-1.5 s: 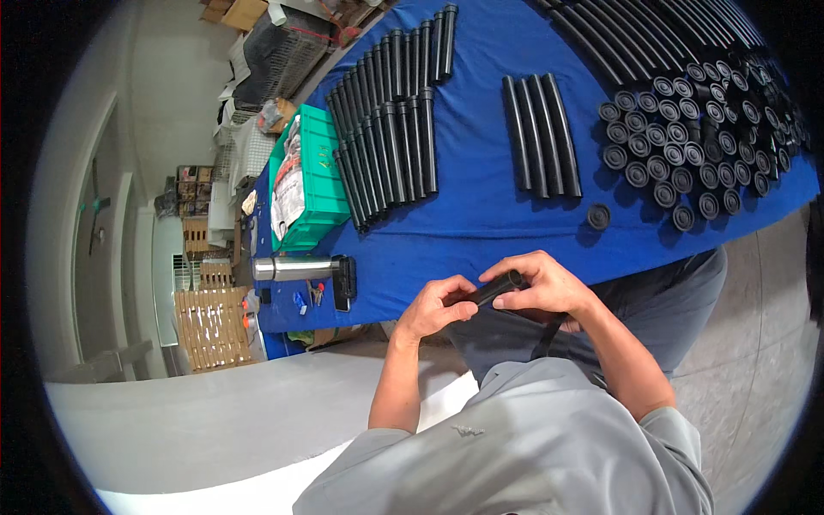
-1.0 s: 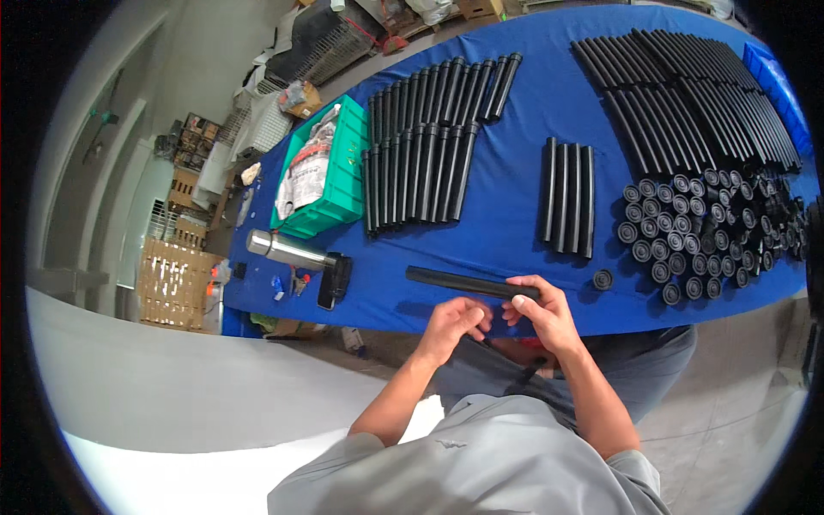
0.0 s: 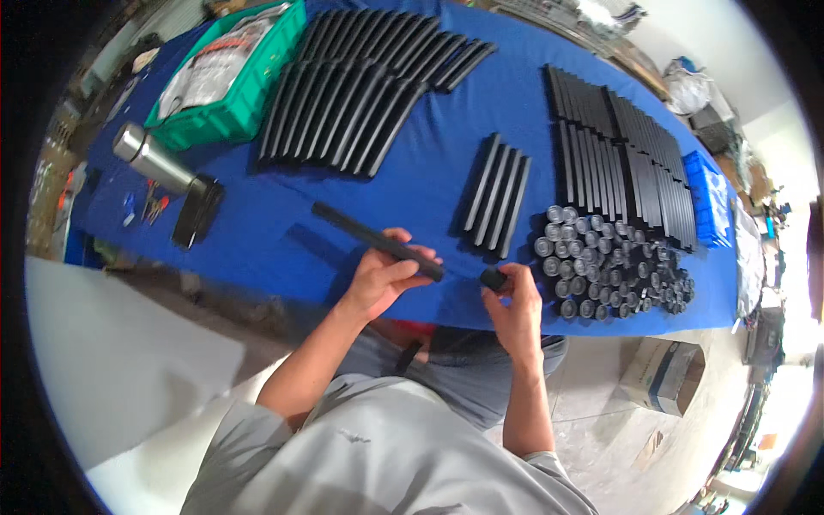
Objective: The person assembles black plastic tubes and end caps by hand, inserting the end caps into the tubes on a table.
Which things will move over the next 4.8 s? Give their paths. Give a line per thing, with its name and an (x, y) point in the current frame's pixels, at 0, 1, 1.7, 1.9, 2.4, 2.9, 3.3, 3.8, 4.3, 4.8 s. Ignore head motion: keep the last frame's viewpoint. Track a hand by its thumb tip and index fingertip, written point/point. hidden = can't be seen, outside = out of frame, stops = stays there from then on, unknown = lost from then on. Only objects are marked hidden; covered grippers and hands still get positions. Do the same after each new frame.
black plastic tube: (377, 241) (385, 240) (421, 255) (425, 256) (419, 254) (410, 259) stops
round black end cap: (493, 278) (457, 279) (485, 300) (489, 299) (480, 296) (472, 298) stops
left hand: (411, 264)/(405, 236) (427, 261)/(415, 241) (432, 269)/(439, 249) (423, 256)/(422, 237) (421, 259)/(424, 237) (413, 261)/(412, 247) (409, 256)/(412, 244) stops
right hand: (489, 290)/(503, 270) (450, 288)/(457, 265) (463, 297)/(472, 281) (468, 293)/(475, 279) (462, 295)/(473, 278) (450, 296)/(457, 283) (445, 301)/(457, 282) stops

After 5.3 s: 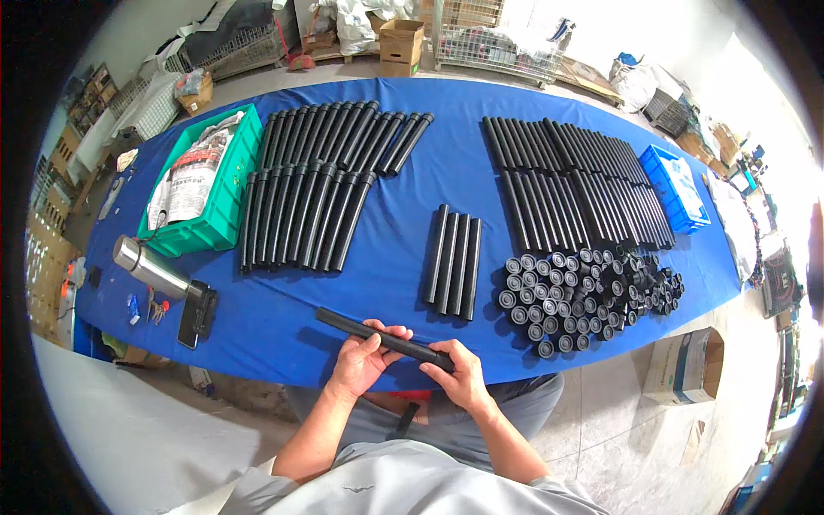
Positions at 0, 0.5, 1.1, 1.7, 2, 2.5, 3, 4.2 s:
round black end cap: (447, 362) (443, 355) (438, 348) stops

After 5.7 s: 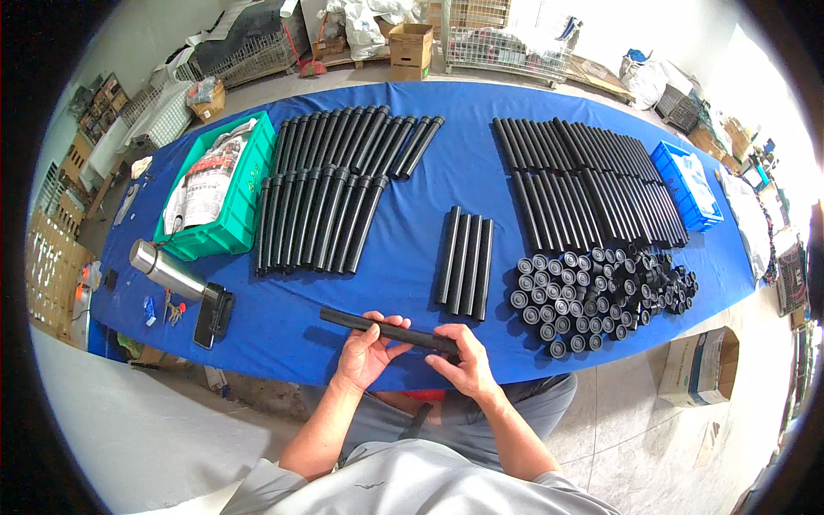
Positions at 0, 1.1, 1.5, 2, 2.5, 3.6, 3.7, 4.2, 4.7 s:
black plastic tube: (389, 331) (387, 332) (388, 331) (386, 331) (388, 331) (407, 330) (406, 333) (409, 213) (439, 157)
round black end cap: (453, 348) (453, 352) (454, 352) (452, 350) (453, 350) (471, 344) (469, 344) (453, 183) (460, 129)
left hand: (376, 328)/(380, 317) (377, 329)/(380, 317) (378, 329)/(381, 317) (377, 329)/(380, 316) (377, 329)/(381, 317) (409, 366)/(408, 344) (406, 349)/(410, 327) (401, 231)/(399, 205) (443, 156)/(448, 144)
right hand: (429, 353)/(439, 332) (431, 356)/(440, 333) (430, 358)/(437, 338) (430, 354)/(438, 333) (429, 361)/(436, 340) (450, 340)/(450, 333) (449, 340)/(448, 335) (444, 347)/(453, 316) (436, 361)/(440, 345)

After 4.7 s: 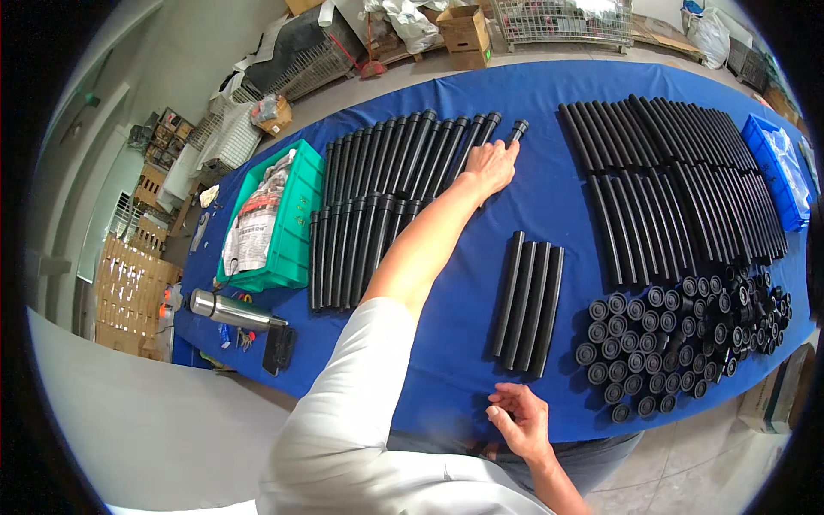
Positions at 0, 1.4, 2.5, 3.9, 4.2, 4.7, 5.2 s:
black plastic tube: (500, 164) (483, 161) stops
round black end cap: (520, 126) (502, 122) stops
black plastic tube: (509, 294) (507, 296) hidden (480, 285) stops
left hand: (507, 159)/(512, 143) (522, 283)/(520, 256) unknown
right hand: (488, 408)/(497, 389) (494, 391)/(497, 380) (656, 414)/(673, 404) (564, 395)/(581, 372) (559, 386)/(582, 362) (725, 299)/(736, 274) (706, 313)/(721, 287)

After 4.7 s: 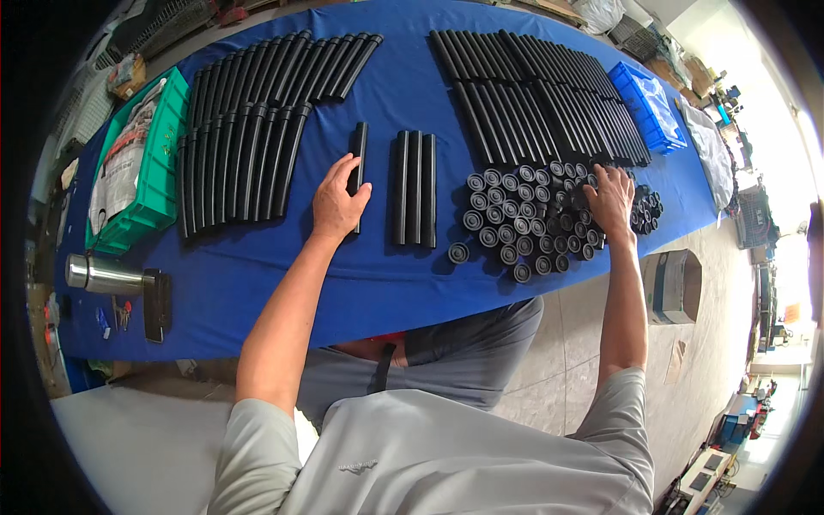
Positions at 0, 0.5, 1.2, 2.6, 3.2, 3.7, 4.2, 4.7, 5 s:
round black end cap: hidden (581, 182) (470, 283) stops
right hand: (593, 185)/(602, 165) (578, 189)/(589, 167) (474, 291)/(484, 268) (549, 214)/(551, 206) (548, 214)/(549, 208) (558, 178)/(566, 177) (557, 176)/(561, 179) (574, 185)/(574, 179) (562, 212)/(562, 203)

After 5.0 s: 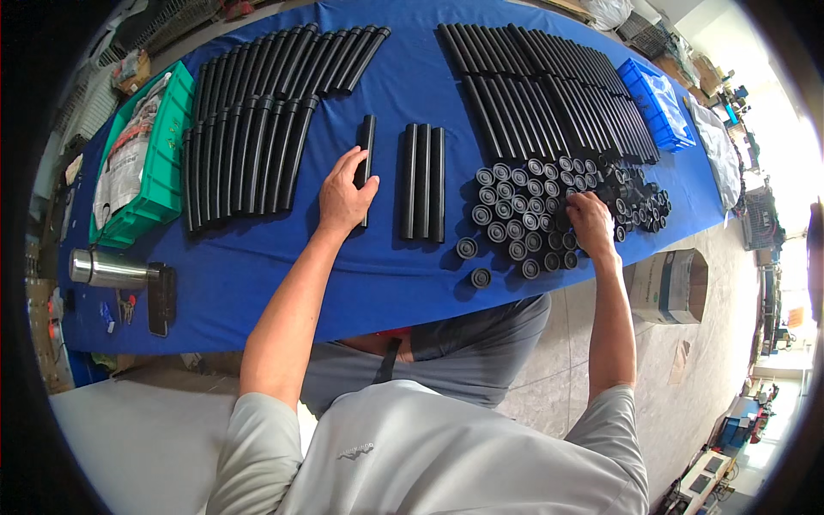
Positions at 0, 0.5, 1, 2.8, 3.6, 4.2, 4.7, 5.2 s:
right hand: (570, 209)/(571, 200) (571, 212)/(576, 203) (571, 208)/(575, 200) (635, 232)/(638, 230) (598, 250)/(607, 239) (601, 247)/(610, 236) (596, 202)/(607, 184) (592, 198)/(603, 189)

